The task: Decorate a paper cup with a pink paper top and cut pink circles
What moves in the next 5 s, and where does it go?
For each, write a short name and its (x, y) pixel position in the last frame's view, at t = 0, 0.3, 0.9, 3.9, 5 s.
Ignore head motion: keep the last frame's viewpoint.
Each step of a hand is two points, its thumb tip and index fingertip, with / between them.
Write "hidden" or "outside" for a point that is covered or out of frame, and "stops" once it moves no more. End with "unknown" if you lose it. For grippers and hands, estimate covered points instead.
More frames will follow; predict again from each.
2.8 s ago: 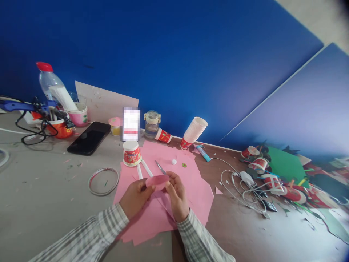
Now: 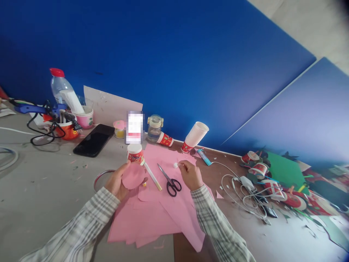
pink paper circle: (134, 175) (138, 180) (143, 185) (152, 188) (148, 190)
small white cap: (176, 165) (176, 166) (167, 178) (149, 182) (149, 182)
left hand: (127, 160)/(139, 162) (132, 163)/(143, 167) (140, 167)/(149, 173) unknown
right hand: (179, 166)/(176, 165) (175, 168)/(177, 165) (167, 183)/(161, 173) (152, 185)/(151, 181) (152, 186)/(148, 182)

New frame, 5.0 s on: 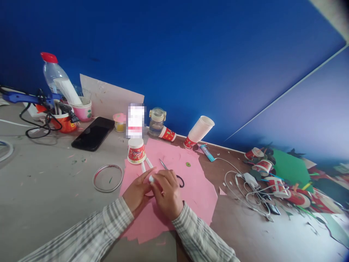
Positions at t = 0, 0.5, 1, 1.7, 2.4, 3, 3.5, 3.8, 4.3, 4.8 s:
pink paper circle: (150, 186) (154, 184) (151, 187) (154, 187) (151, 179) (155, 183) (151, 184) (154, 182) (151, 186) (151, 182)
small white cap: (151, 178) (161, 172) (151, 178) (159, 182) (155, 176) (166, 168) (152, 176) (159, 171) (151, 177) (153, 177)
right hand: (154, 182)/(151, 178) (163, 175)/(161, 170) (154, 179)/(151, 176) (159, 182)/(158, 178) (157, 179)/(155, 172) (166, 170)/(166, 166) (154, 178)/(149, 174) (162, 173)/(159, 168) (153, 178)/(150, 176) (157, 178)/(153, 174)

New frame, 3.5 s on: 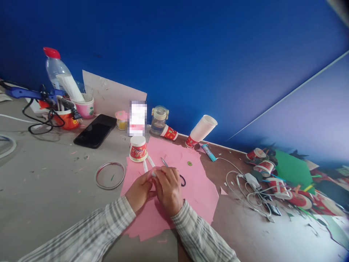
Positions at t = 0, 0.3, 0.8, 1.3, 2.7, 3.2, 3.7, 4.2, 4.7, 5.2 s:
small white cap: (154, 174) (161, 170) (153, 175) (155, 175) (173, 165) (159, 176) (156, 175) (162, 169) (153, 176) (170, 167)
left hand: (156, 186)/(161, 169) (155, 185)/(160, 168) (155, 188)/(161, 168) (153, 183)/(158, 166) (149, 184)/(157, 168) (156, 186)/(162, 169) (154, 177)/(158, 166) (154, 178)/(159, 169) unknown
right hand: (156, 177)/(151, 173) (164, 171)/(161, 166) (155, 177)/(152, 174) (158, 177)/(155, 173) (172, 167)/(172, 163) (159, 177)/(158, 173) (159, 177)/(156, 171) (165, 171)/(162, 167) (156, 177)/(152, 172) (170, 169)/(168, 166)

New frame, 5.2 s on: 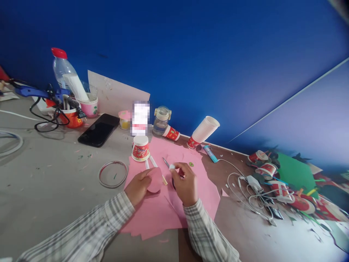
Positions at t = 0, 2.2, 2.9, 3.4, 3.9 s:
small white cap: (172, 167) (158, 173) (160, 171) (155, 176) (167, 175)
right hand: (172, 169)/(170, 167) (159, 175)/(156, 171) (163, 173)/(159, 168) (157, 178)/(153, 173) (168, 175)/(167, 172)

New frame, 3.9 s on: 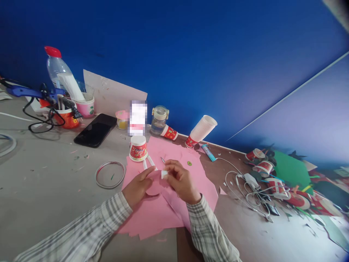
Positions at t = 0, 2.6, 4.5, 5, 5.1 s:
pink paper circle: (155, 183) (151, 175) hidden hidden (164, 134)
small white cap: (164, 174) (178, 160) hidden hidden hidden
left hand: (154, 183)/(156, 167) (153, 173)/(155, 168) (142, 159)/(128, 140) (142, 155)/(138, 142) (146, 158)/(141, 141)
right hand: (165, 174)/(164, 171) (179, 162)/(178, 159) unknown

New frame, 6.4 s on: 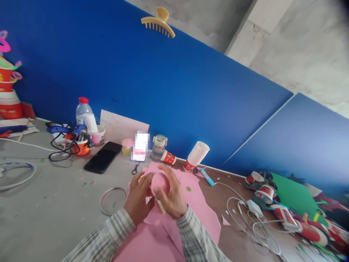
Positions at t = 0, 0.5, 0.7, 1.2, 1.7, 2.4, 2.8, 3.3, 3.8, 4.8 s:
pink paper circle: (159, 183) (158, 184) (147, 172) (140, 168) (155, 185) (166, 204) (164, 201) stops
red and white paper cup: (151, 192) (150, 195) (143, 184) (137, 178) (156, 198) (159, 213) (159, 213) (163, 212) (165, 213) (164, 210)
white marker with pale yellow cap: (161, 206) (161, 206) (161, 206) (161, 206) (181, 185) (205, 180) (210, 183) (197, 188) (189, 189) (188, 188)
left hand: (151, 196)/(155, 173) (151, 197)/(157, 175) (148, 186)/(145, 167) (146, 180)/(136, 160) (161, 202)/(158, 184) (166, 218)/(167, 196) (162, 225)/(159, 190) (171, 221)/(166, 186) (171, 204)/(172, 192) (172, 207)/(167, 181)
right hand: (155, 187)/(160, 166) (154, 188)/(157, 169) (172, 183)/(172, 172) (161, 209)/(157, 201) (178, 196)/(173, 193) (189, 193)/(187, 191) (190, 193)/(189, 192) (177, 207)/(177, 199) (170, 205)/(169, 198) (171, 203)/(169, 197)

